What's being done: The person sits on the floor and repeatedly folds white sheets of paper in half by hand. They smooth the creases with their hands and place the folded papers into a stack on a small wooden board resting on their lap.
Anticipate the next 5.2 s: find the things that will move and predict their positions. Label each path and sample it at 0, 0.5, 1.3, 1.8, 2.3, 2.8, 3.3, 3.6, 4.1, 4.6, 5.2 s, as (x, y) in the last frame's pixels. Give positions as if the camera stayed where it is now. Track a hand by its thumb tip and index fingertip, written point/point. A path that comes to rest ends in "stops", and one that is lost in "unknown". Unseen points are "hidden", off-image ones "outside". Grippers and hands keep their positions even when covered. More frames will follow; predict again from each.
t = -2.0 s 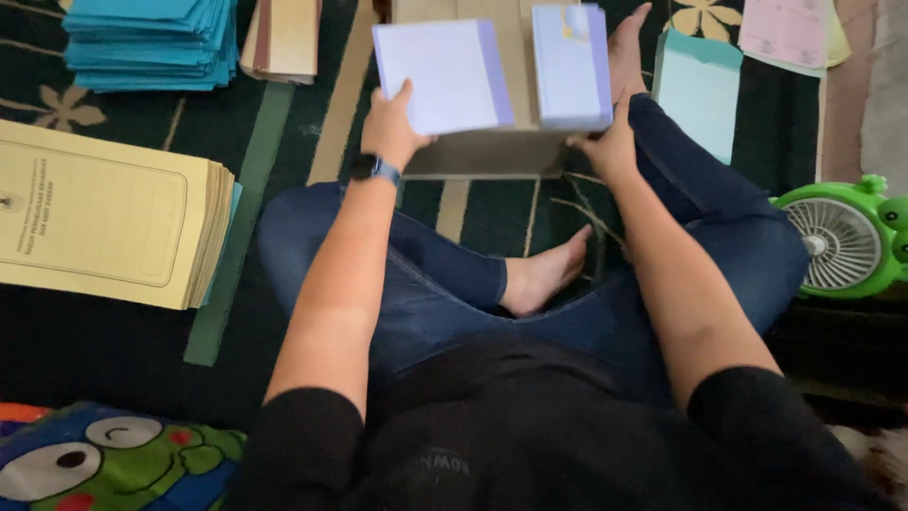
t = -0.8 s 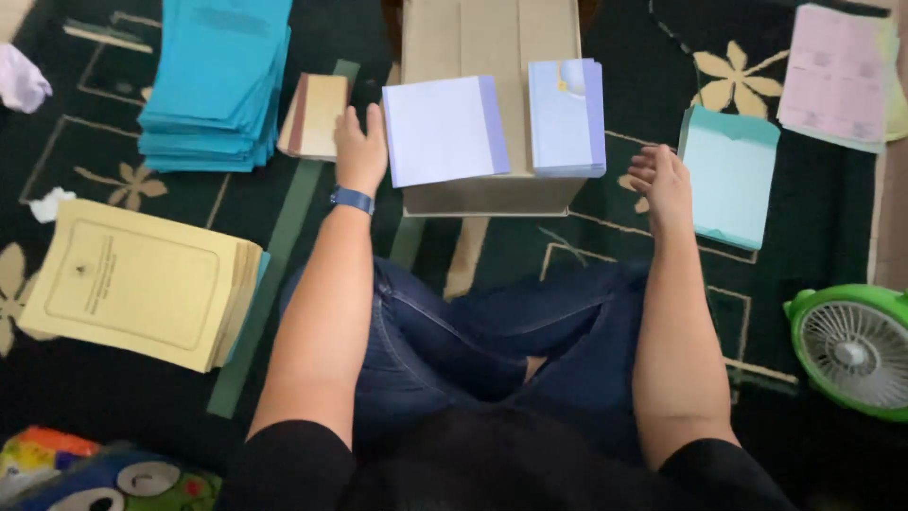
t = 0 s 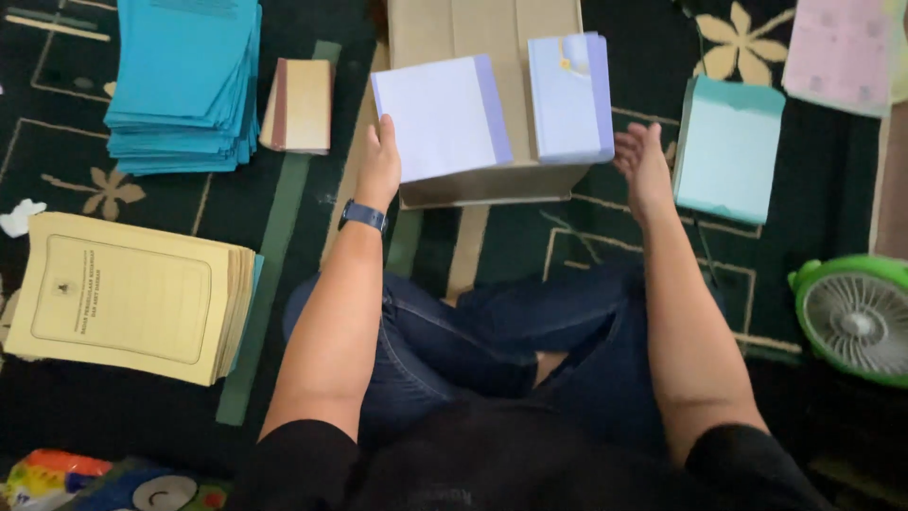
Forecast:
small wooden table with cardboard top: (490, 64) (481, 89) (512, 155) stops
white and lavender folding card: (569, 97) (569, 97) (569, 97) (572, 178) (581, 178) (555, 156) (481, 200) (482, 203) (479, 202) (476, 203) (472, 206)
left hand: (384, 115)/(373, 129) (359, 148)/(397, 169) (508, 202)/(491, 186) (645, 228)/(607, 192) (619, 216)/(606, 207) (489, 229)/(482, 222) (420, 219)/(395, 204) (417, 226)/(401, 207) (415, 225)/(405, 207) (413, 225)/(404, 203) (410, 227)/(395, 192)
right hand: (659, 128)/(627, 128) (650, 158)/(595, 146) (692, 187)/(667, 186) (645, 209)/(649, 215) (645, 213)/(654, 219) (610, 213)/(630, 187) (526, 223)/(541, 190) (525, 224)/(538, 188) (521, 222)/(535, 187) (518, 225)/(534, 191) (515, 228)/(532, 195)

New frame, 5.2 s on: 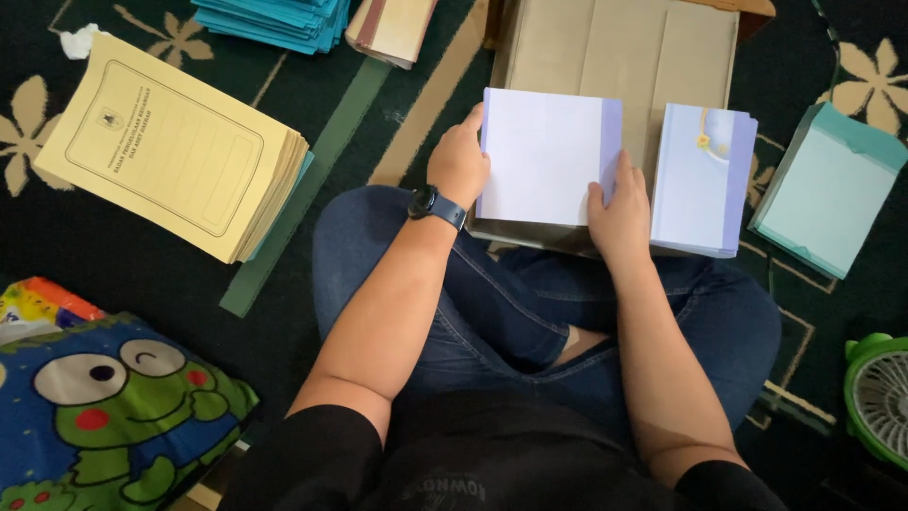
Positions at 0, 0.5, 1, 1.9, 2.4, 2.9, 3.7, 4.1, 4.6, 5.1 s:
stack of unfolded white and lavender sheets: (549, 159) (549, 159) (549, 159) (549, 159) (554, 157) (581, 147) (549, 156) (546, 164) stops
white and lavender folding card: (550, 156) (549, 157) (547, 157) (550, 160) (554, 155) (581, 147) (548, 156) stops
left hand: (484, 153)/(479, 111) (483, 154)/(488, 123) (481, 152)/(489, 122) (521, 163)/(505, 132) (500, 135)/(488, 108) (501, 131)/(515, 107) (510, 145)/(484, 124) (507, 152)/(473, 133) (510, 152)/(481, 132) (509, 151)/(475, 127)
right hand: (597, 186)/(627, 156) (578, 211)/(606, 171) (542, 151)/(532, 123) (541, 163)/(549, 126) (565, 191)/(602, 157) (626, 167)/(635, 156) (611, 168)/(635, 135) (596, 186)/(611, 156) (527, 150)/(534, 110) (540, 204)/(568, 163)

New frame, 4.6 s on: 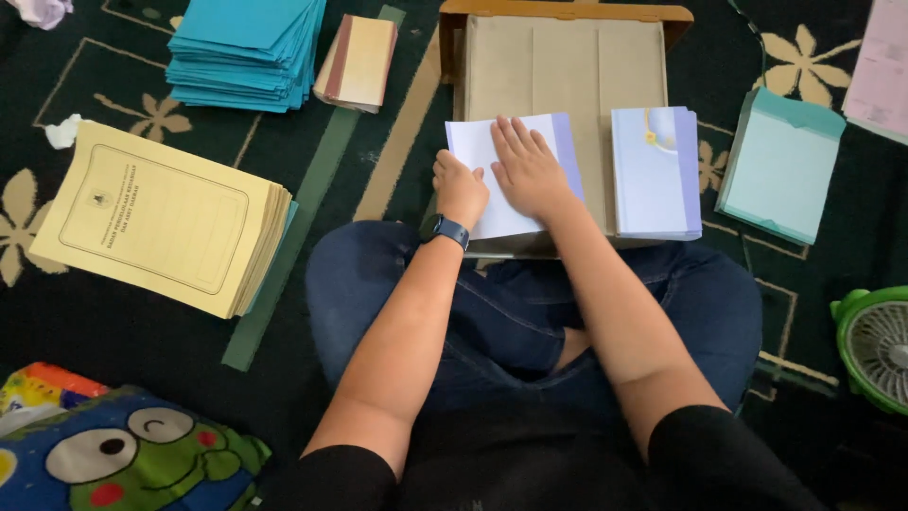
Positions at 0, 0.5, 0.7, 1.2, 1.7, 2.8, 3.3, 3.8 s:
white and lavender folding card: (654, 170) (654, 170) (654, 170) (654, 170) (659, 165) (556, 171) (519, 179) (517, 174)
left hand: (479, 171)/(449, 157) (478, 170)/(443, 153) (477, 169)/(470, 133) (493, 169)/(512, 160) (497, 178)/(511, 160) (491, 157)/(498, 147) (457, 164)/(456, 148) (452, 166)/(450, 147)
right hand: (493, 166)/(494, 130) (513, 213)/(532, 173) (518, 212)/(539, 172) (591, 193)/(587, 184) (613, 211)/(689, 165) (530, 218)/(532, 185) (538, 199)/(547, 174) (531, 203)/(539, 178)

